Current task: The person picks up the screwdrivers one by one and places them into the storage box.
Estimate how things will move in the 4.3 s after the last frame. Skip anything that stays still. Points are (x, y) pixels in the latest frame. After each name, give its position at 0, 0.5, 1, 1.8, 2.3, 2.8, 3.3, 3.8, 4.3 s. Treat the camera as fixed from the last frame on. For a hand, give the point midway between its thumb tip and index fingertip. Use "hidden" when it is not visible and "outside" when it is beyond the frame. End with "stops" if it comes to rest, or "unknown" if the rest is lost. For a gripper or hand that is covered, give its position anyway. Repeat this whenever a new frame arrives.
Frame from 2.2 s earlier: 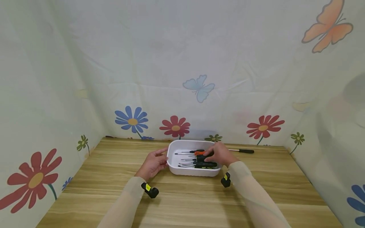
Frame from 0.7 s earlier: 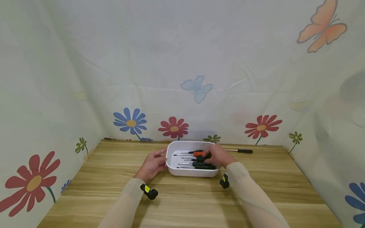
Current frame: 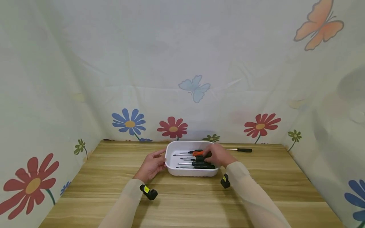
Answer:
right hand: (200, 157) (202, 154) (213, 146) (237, 147) (238, 147) (238, 149) (238, 151) (238, 152) (240, 154)

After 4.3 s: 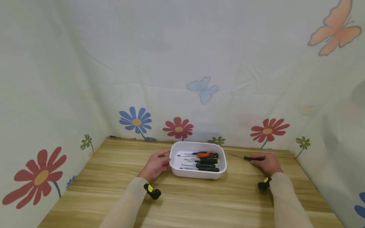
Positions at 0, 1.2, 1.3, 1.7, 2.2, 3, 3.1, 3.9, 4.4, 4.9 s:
long black-handled screwdriver: (246, 158) (245, 155) (245, 154) (241, 150) (230, 148) (215, 146) (214, 146) (204, 151) (200, 154) (201, 155)
right hand: (245, 158) (245, 155) (245, 153) (241, 150) (232, 148) (216, 146) (215, 146) (205, 149) (204, 152) (203, 154)

